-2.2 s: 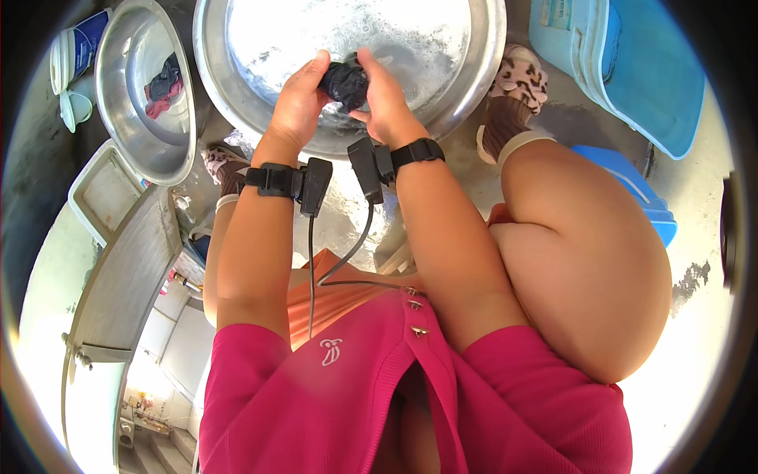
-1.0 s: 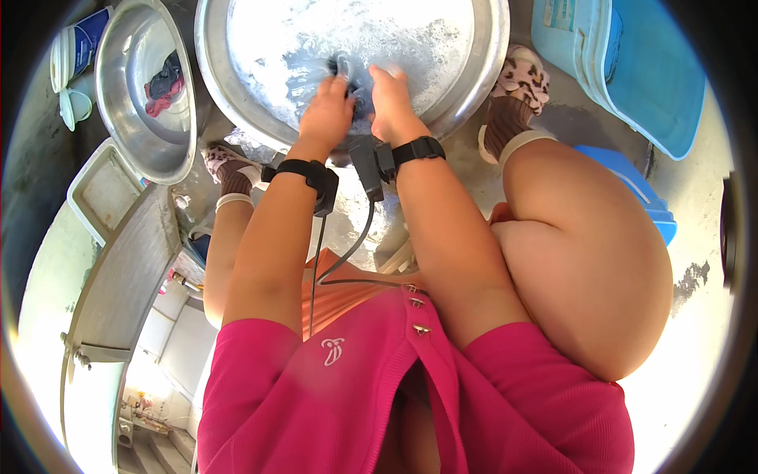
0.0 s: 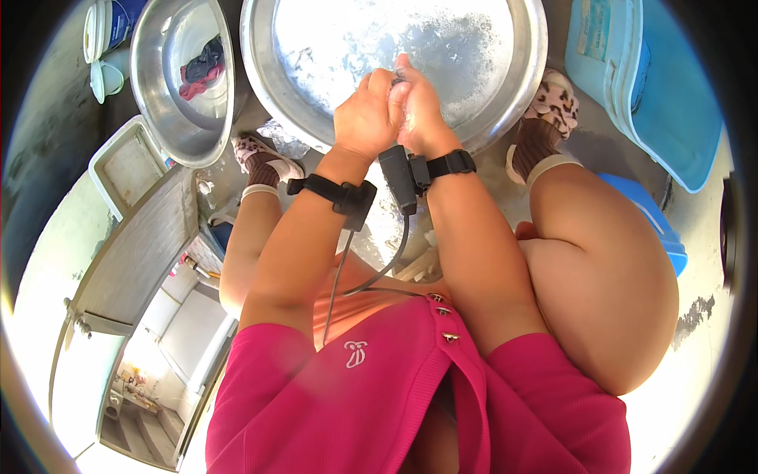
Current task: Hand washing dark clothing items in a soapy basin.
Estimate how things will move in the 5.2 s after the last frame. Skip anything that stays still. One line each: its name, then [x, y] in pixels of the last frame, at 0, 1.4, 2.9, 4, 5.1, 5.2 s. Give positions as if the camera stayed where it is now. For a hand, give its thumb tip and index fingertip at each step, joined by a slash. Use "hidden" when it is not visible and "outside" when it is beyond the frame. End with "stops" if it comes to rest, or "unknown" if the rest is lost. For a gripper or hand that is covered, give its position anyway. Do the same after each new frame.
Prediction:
black sock: [398, 83] [396, 82] [219, 83] stops
dark gray sock: hidden hidden hidden [376, 82] [411, 98] [408, 99]
left hand: [404, 83]/[389, 80] [405, 94]/[399, 72] [371, 110]/[358, 96] [386, 88]/[372, 65] [394, 102]/[392, 79] [395, 102]/[394, 81]
right hand: [399, 58]/[382, 72] [416, 49]/[380, 61] [395, 83]/[401, 80] [389, 54]/[364, 70] [422, 82]/[436, 72] [423, 81]/[435, 71]

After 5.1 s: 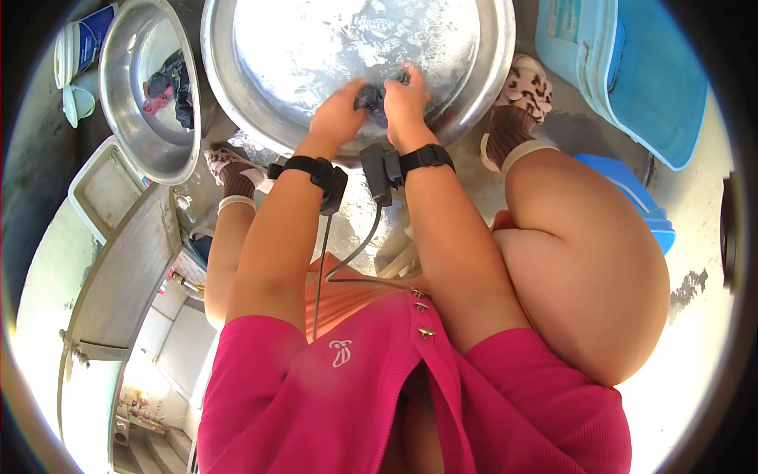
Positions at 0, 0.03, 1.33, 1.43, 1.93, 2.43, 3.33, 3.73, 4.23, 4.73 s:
dark gray sock: [377, 95] [374, 96] [353, 100] [352, 100] [342, 113] [315, 71] [321, 104] [324, 99] [323, 95] [329, 92]
left hand: [360, 100]/[356, 77] [361, 101]/[359, 79] [353, 94]/[342, 74] [361, 98]/[348, 77] [331, 74]/[330, 82] [282, 81]/[293, 79] [316, 114]/[302, 94] [314, 112]/[306, 87] [319, 108]/[316, 97] [327, 109]/[318, 103]
right hand: [387, 78]/[401, 66] [388, 76]/[400, 65] [355, 53]/[339, 80] [358, 57]/[335, 83] [342, 69]/[333, 92] [307, 87]/[325, 75] [331, 96]/[333, 100] [332, 92]/[336, 92] [336, 101]/[344, 99] [332, 88]/[337, 82]

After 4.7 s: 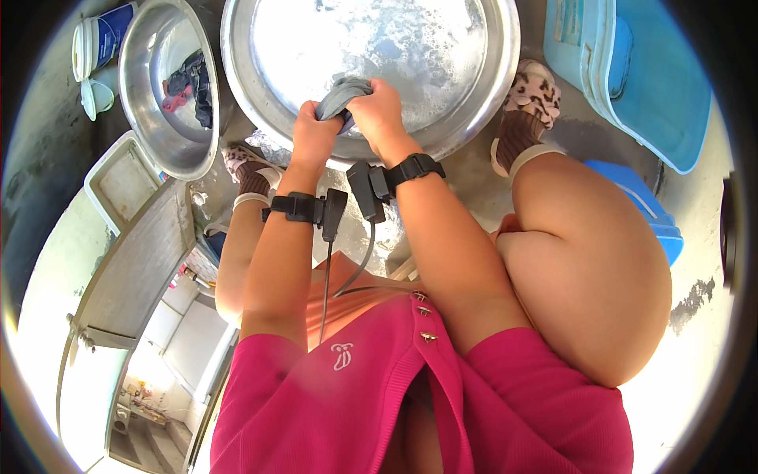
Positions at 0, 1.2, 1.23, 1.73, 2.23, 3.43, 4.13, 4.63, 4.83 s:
dark gray sock: [342, 96] [336, 109] [337, 108] [316, 78] [297, 90] [335, 78] [347, 79] [366, 75] [366, 116]
left hand: [340, 112]/[332, 106] [319, 112]/[314, 84] [321, 112]/[318, 87] [247, 99]/[244, 95] [188, 127]/[187, 119] [249, 82]/[245, 77] [348, 75]/[335, 68] [377, 81]/[362, 77] [367, 66]/[361, 80]
right hand: [345, 92]/[350, 86] [345, 83]/[334, 69] [348, 82]/[338, 67] [373, 69]/[384, 50] [405, 68]/[411, 56] [435, 34]/[423, 39] [366, 74]/[361, 60] [373, 50]/[350, 71] [363, 64]/[350, 80]

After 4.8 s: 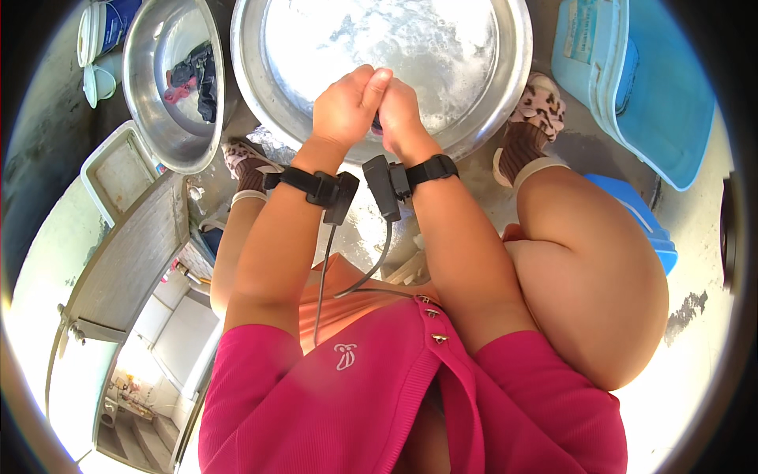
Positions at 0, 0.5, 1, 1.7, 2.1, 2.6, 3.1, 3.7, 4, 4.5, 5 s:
dark gray sock: [377, 118] [400, 96] [365, 93] [338, 70] [335, 74] [317, 79] [323, 86] [286, 107] [298, 91] [339, 98] [332, 97]
left hand: [383, 69]/[374, 82] [369, 118]/[372, 103] [376, 94]/[363, 77] [287, 90]/[282, 74] [236, 101]/[239, 90] [271, 115]/[289, 88] [280, 119]/[280, 108] [242, 103]/[250, 93] [275, 102]/[270, 86] [270, 142]/[269, 135] [289, 133]/[284, 127]
right hand: [377, 66]/[362, 81] [412, 92]/[415, 73] [380, 54]/[360, 69] [419, 39]/[405, 57] [440, 37]/[427, 45] [354, 60]/[365, 69] [342, 76]/[344, 80] [299, 82]/[300, 72] [302, 61]/[313, 57] [355, 82]/[339, 67] [347, 84]/[329, 71]

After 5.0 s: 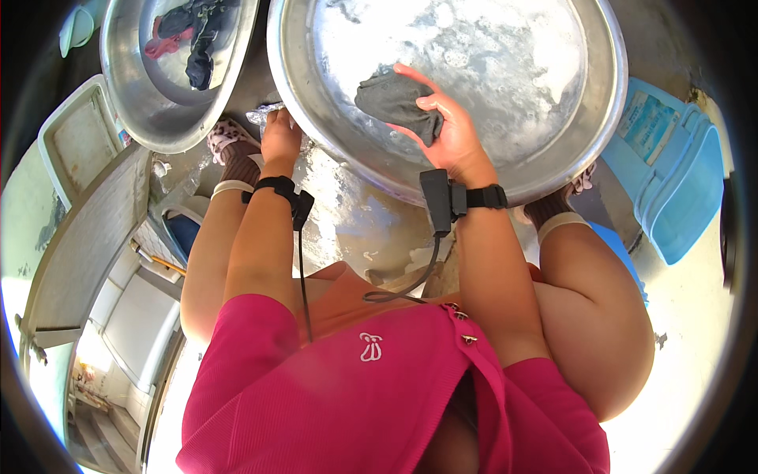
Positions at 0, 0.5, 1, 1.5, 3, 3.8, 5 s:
dark gray sock: [397, 102] [399, 117] [427, 212] [473, 432] [560, 331] [573, 172] [507, 141]
small white soap piece: hidden [247, 118] hidden hidden [586, 333] hidden hidden
left hand: [294, 118]/[288, 108] [261, 111]/[254, 101] [398, 225]/[429, 190] [435, 448]/[471, 465] [416, 242]/[242, 24] [583, 275]/[594, 117] [530, 151]/[405, 1]
right hand: [425, 94]/[397, 67] [436, 107]/[393, 69] [463, 198]/[406, 160] [508, 445]/outside unknown

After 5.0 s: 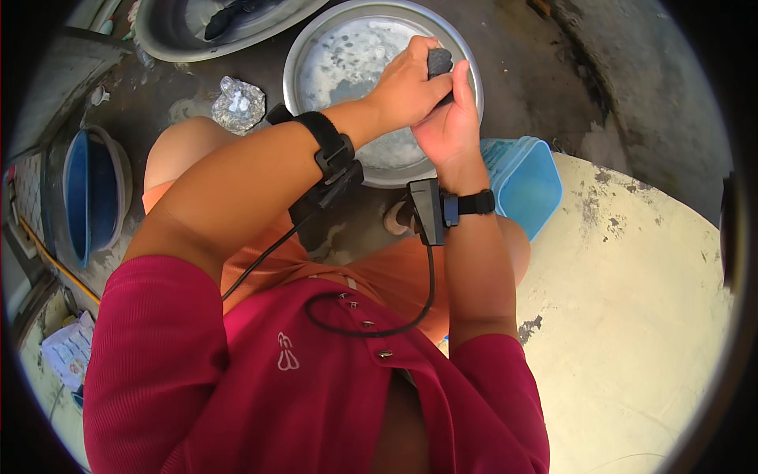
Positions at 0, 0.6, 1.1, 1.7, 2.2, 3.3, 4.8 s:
dark gray sock: [439, 71] [448, 97] [429, 75] [424, 55] [426, 68] [405, 69] [454, 91]
left hand: [449, 63]/[428, 37] [454, 86]/[442, 63] [443, 72]/[428, 58] [424, 7]/[426, 20] [422, 16]/[408, 14] outside [463, 96]/[451, 88]
right hand: [471, 63]/[429, 52] [460, 80]/[429, 64] [457, 77]/[424, 62] [443, 73]/[441, 52] [456, 80]/[453, 64] [423, 81]/[412, 72] [461, 84]/[448, 77]

